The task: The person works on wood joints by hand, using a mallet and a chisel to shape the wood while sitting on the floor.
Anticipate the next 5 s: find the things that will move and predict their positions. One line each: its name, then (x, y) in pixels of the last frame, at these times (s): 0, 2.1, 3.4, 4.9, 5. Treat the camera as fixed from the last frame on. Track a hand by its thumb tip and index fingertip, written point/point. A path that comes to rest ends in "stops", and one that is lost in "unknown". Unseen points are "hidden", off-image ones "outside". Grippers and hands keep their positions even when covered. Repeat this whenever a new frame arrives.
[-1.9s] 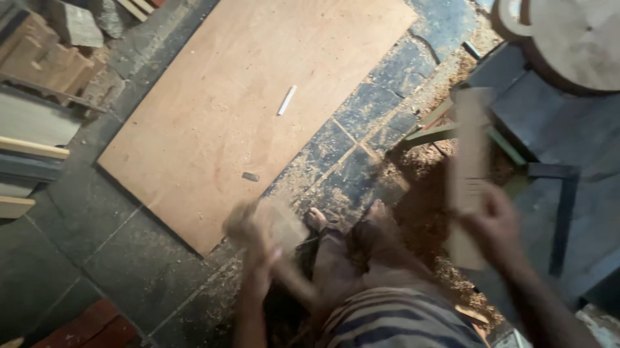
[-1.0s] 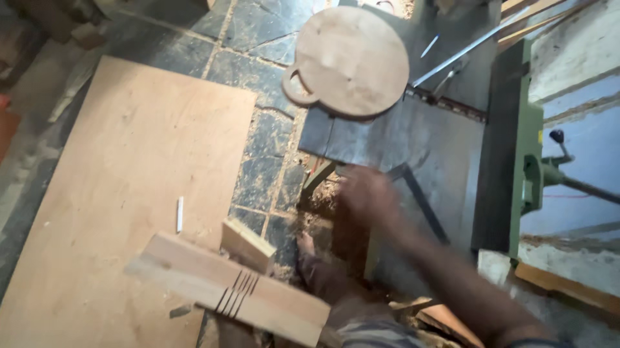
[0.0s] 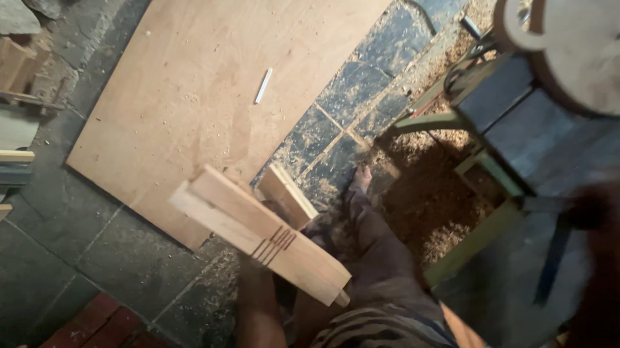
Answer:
wooden mallet: (308, 275) (324, 144) stops
small square wooden block: (288, 195) (306, 135) stops
wooden bar with saw cuts: (247, 246) (336, 133) stops
wooden bar with saw cuts: (278, 235) (363, 129) stops
wood-handled chisel: (567, 207) hidden (358, 123) stops
left hand: (254, 211)/(267, 192) (226, 151)/(206, 148) (247, 173)/(238, 167) (248, 190)/(234, 184) (243, 188)/(230, 182)
right hand: (570, 207)/(570, 188) (328, 134)/(338, 121) (357, 235)/(361, 238) (313, 186)/(318, 181) (312, 184)/(317, 179)

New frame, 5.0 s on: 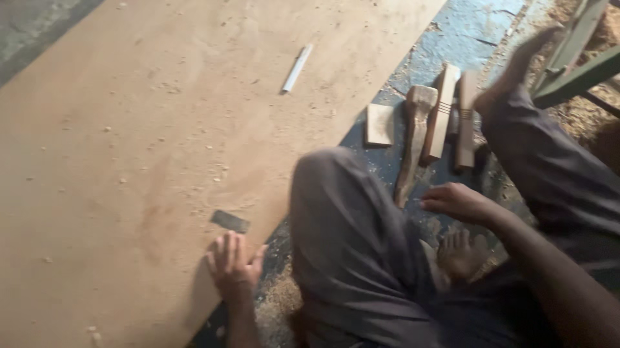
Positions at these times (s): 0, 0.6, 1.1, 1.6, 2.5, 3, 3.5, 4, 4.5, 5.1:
small square wooden block: (379, 125) (370, 126) (323, 195) (343, 204) (355, 193) (355, 193) (354, 192) (370, 107) (358, 135) (357, 144)
wooden bar with saw cuts: (442, 111) (442, 111) (442, 111) (442, 111) (442, 111) (442, 111) (442, 111) (442, 111) (442, 111) (441, 99)
left hand: (264, 244)/(238, 232) (230, 240)/(219, 224) (223, 235)/(219, 225) (222, 233)/(217, 222) (233, 241)/(223, 220) (237, 213)/(217, 194) (231, 236)/(238, 230) (236, 245)/(250, 239) (240, 244)/(236, 231) (240, 212)/(220, 208)
right hand: (416, 205)/(417, 201) (350, 150)/(375, 122) (334, 196)/(330, 202) (346, 216)/(353, 216) (322, 112)/(351, 82) (318, 104)/(331, 75) (360, 204)/(366, 172) (362, 103)/(372, 102) (355, 133)/(360, 132) (437, 117)/(450, 119)

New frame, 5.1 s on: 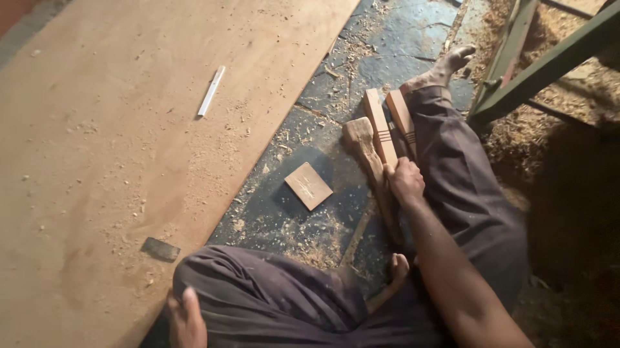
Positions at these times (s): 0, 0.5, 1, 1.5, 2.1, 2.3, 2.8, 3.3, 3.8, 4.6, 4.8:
wooden mallet: (372, 169) (372, 169) (372, 169) (372, 169) (372, 169) (372, 169) (372, 169) (372, 169) (378, 175) (425, 236) (417, 233)
small square wooden block: (308, 186) (308, 186) (308, 186) (308, 205) (305, 210) (302, 215) stops
wooden bar with saw cuts: (383, 136) (312, 171) (287, 191) (288, 192) (286, 201) (290, 201) (285, 200) (279, 218) stops
wood-handled chisel: (395, 133) (395, 133) (395, 133) (395, 133) (395, 133) (395, 133) (385, 136) (358, 151) (212, 207) (180, 267) (189, 255)
left hand: (190, 286)/(173, 280) (293, 217)/(280, 174) (296, 215)/(270, 198) (282, 207)/(269, 202) (285, 222)/(275, 215) (285, 217)/(278, 213) (285, 212)/(271, 208) (348, 185)/(342, 156) (242, 205)/(230, 197) (210, 270)/(189, 254) (220, 262)/(202, 245)
right hand: (382, 155)/(396, 154) (339, 181)/(344, 175) (313, 209)/(327, 175) (305, 225)/(308, 178) (298, 229)/(300, 181) (362, 158)/(357, 142) (383, 141)/(389, 138) (370, 175)/(356, 173) (368, 212)/(376, 212) (420, 346)/(406, 297) (415, 346)/(400, 296)

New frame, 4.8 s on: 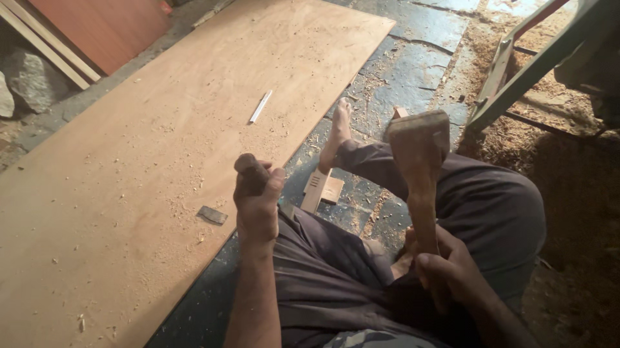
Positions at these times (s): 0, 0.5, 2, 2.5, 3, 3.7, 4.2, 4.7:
wooden mallet: (421, 189) (410, 216) (340, 152) (339, 171) (386, 143) (340, 169) (341, 173) (369, 159)
wood-handled chisel: (256, 177) (274, 168) (299, 170) (294, 171) (289, 172) hidden hidden (298, 172)
left hand: (280, 173)/(267, 165) (292, 158)/(285, 154) (318, 159)/(314, 162) (321, 165)/(316, 168) (309, 160)/(302, 164) (323, 163)/(314, 157) (319, 169)/(317, 162) (317, 161)/(311, 166)
right hand: (421, 256)/(409, 233) (409, 266)/(405, 243) (361, 166)/(364, 142) (371, 175)/(349, 154) (383, 170)/(390, 135) (362, 178)/(355, 149) (360, 192)/(352, 155) (377, 190)/(379, 142)

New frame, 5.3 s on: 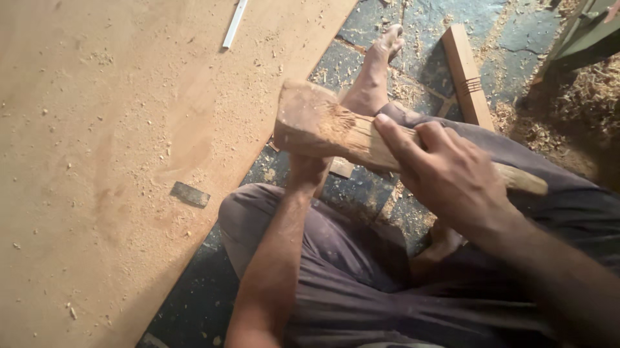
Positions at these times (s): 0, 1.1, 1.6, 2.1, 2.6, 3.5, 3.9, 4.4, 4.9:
wooden mallet: (363, 137) (445, 129) (356, 141) (359, 138) (441, 129) (433, 130) (402, 109) (365, 132) (368, 136)
left hand: (339, 139)/(336, 133) (330, 120)/(321, 127) (332, 133)/(328, 131) (335, 135)/(331, 118) (327, 120)/(318, 128) (337, 113)/(327, 122) (339, 124)/(330, 125) (339, 133)/(334, 120) (341, 133)/(342, 123)
right hand: (396, 164)/(384, 119) (433, 190)/(471, 121) (390, 154)/(384, 116) (393, 176)/(384, 123) (431, 194)/(468, 125) (428, 197)/(460, 129) (413, 174)/(433, 108) (397, 160)/(393, 109) (400, 172)/(391, 119)

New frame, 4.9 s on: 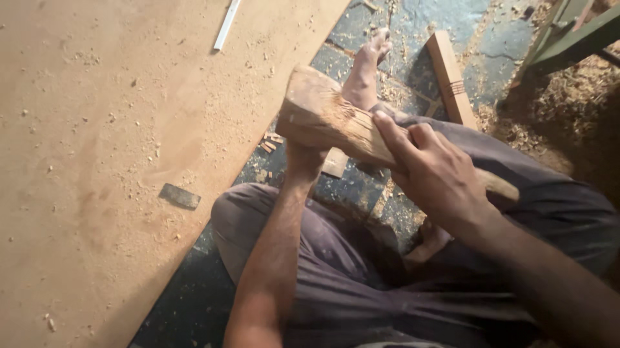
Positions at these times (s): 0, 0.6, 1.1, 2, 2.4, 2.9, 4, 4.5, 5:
wooden mallet: (360, 133) (391, 113) (365, 107) (349, 128) (348, 127) (395, 205) (406, 254) stops
wooden bar with saw cuts: (315, 160) (315, 160) (315, 160) (315, 160) (315, 160) (315, 160) (303, 136) (324, 142) (326, 149)
wood-handled chisel: hidden (298, 124) (300, 124) hidden hidden (283, 141) (451, 202) (431, 195) (427, 216)
left hand: (333, 132)/(334, 123) (326, 116)/(316, 125) (324, 122)/(318, 122) (336, 134)/(335, 127) (334, 128)/(328, 109) (317, 127)/(305, 134) (292, 130)/(276, 136) (320, 159)/(293, 145) (320, 160)/(293, 156)
right hand: (393, 168)/(383, 116) (410, 177)/(428, 98) (396, 166)/(406, 89) (384, 152)/(374, 110) (380, 160)/(372, 116) (399, 238)/(401, 200) (452, 240)/(437, 238) (433, 220)/(417, 213) (438, 250)/(413, 253)

